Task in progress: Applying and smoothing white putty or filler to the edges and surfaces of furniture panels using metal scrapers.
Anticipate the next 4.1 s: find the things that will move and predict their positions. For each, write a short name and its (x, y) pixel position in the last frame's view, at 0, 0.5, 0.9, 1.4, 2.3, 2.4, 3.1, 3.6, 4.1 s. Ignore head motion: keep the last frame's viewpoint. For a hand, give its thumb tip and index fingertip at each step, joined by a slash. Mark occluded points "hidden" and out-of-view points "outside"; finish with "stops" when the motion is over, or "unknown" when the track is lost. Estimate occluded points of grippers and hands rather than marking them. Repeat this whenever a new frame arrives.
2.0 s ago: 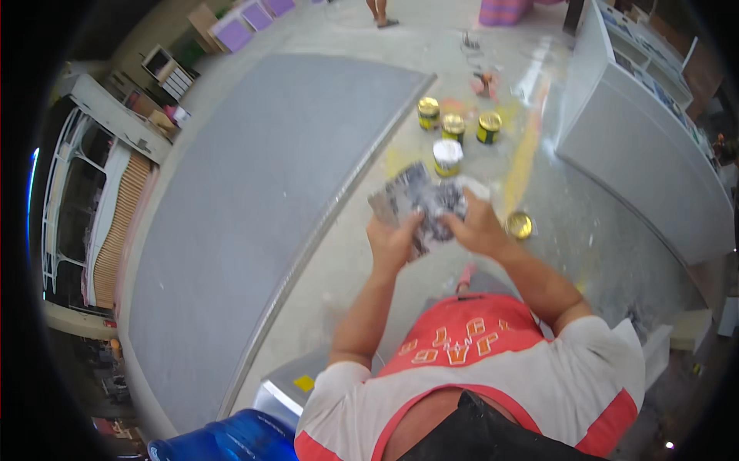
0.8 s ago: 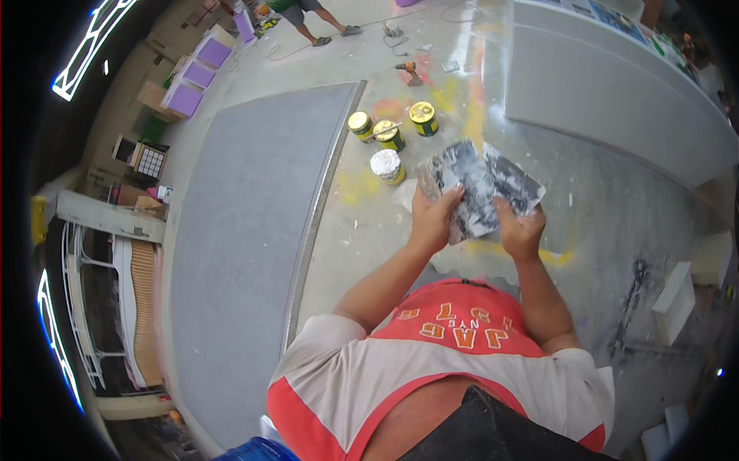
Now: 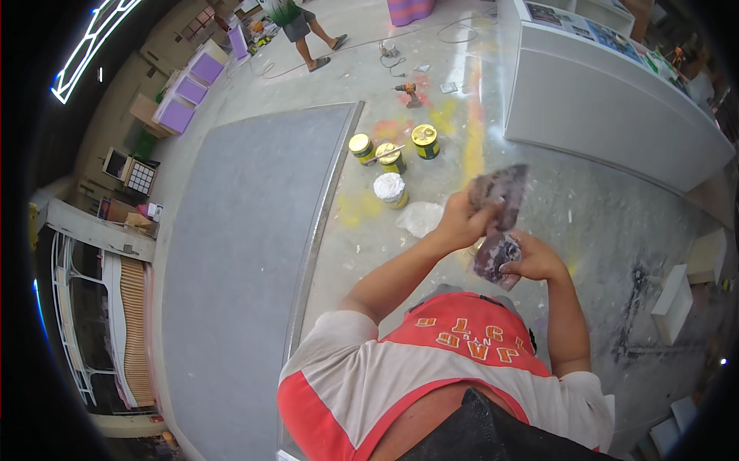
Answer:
wide putty-stained metal scraper: (500, 196) (502, 201) (471, 199) (450, 235) (424, 244) (418, 219) (404, 223) (407, 197) (419, 194)
small putty-stained metal scraper: (498, 258) (520, 238) (499, 232) (503, 208) (461, 233) (461, 225) (454, 236) (419, 242) (405, 250)
left hand: (497, 205)/(494, 188) (495, 205)/(494, 190) (467, 200)/(462, 183) (443, 220)/(441, 210) (414, 212)/(439, 209) (383, 219)/(427, 191) (390, 209)/(425, 186) (390, 194)/(426, 165) (395, 198)/(430, 168)
right hand: (504, 269)/(497, 243) (531, 235)/(526, 227) (509, 224)/(504, 219) (513, 205)/(513, 204) (468, 230)/(466, 221) (469, 223)/(465, 215) (453, 224)/(465, 213) (416, 232)/(431, 222) (400, 241)/(412, 229)

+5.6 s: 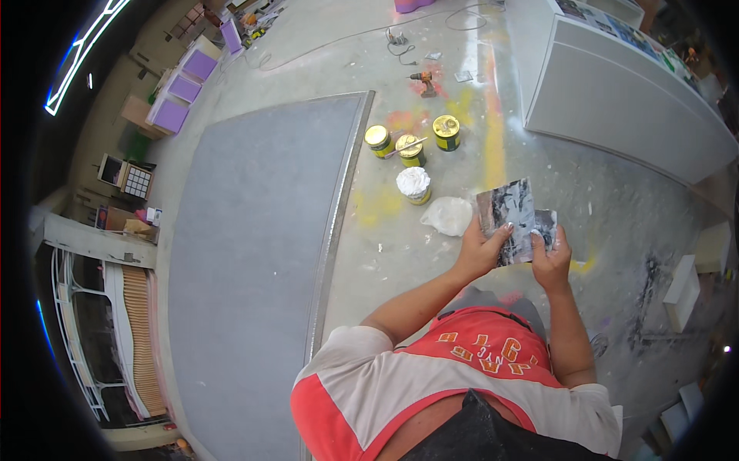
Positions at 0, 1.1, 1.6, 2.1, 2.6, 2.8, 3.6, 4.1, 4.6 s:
wide putty-stained metal scraper: (507, 219) (649, 258) (672, 238) (682, 327) (674, 374) (678, 383) (666, 376) (663, 354) (687, 348)
small putty-stained metal scraper: (544, 229) (665, 286) (668, 274) (671, 352) (665, 395) (668, 405) (669, 385) (691, 349) (705, 333)
left hand: (506, 225)/(500, 206) (649, 262)/(649, 246) (671, 237)/(675, 231) (687, 323)/(685, 326) (676, 369)/(675, 369) (700, 365)/(683, 380) (686, 380)/(677, 388) (693, 349)/(690, 352) (714, 335)/(707, 347)
right hand: (537, 235)/(541, 226) (660, 289)/(662, 282) (667, 283)/(671, 280) (667, 346)/(672, 352) (667, 386)/(658, 392) (668, 396)/(664, 404) (655, 385)/(654, 385) (675, 360)/(672, 355) (696, 344)/(695, 349)

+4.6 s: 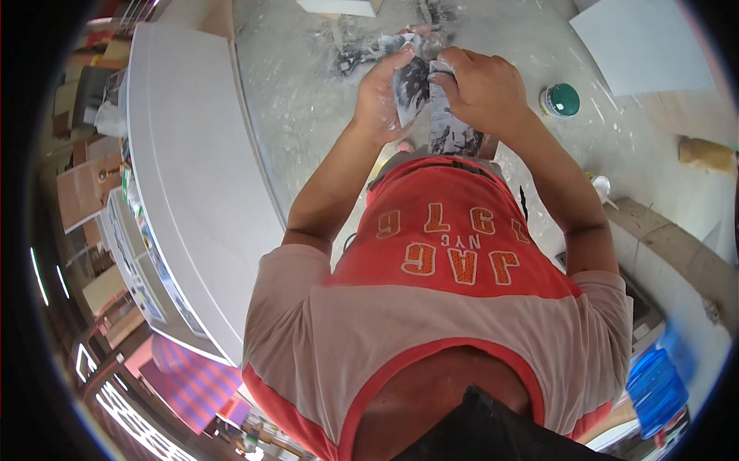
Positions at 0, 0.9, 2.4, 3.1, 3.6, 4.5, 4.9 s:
wide putty-stained metal scraper: (457, 118) (381, 118) (396, 138) (459, 86) (498, 57) (556, 106) (614, 120)
small putty-stained metal scraper: (412, 88) (320, 71) (350, 88) (452, 28) outside (590, 86) (634, 100)
left hand: (403, 44)/(433, 30) (273, 44)/(334, 20) (312, 83)/(342, 45) (423, 20)/(411, 18) outside unknown
right hand: (440, 80)/(449, 65) (376, 87)/(370, 71) (388, 87)/(387, 85) (470, 22)/(466, 18) outside/(475, 7) (591, 94)/(584, 101) (635, 107)/(631, 105)

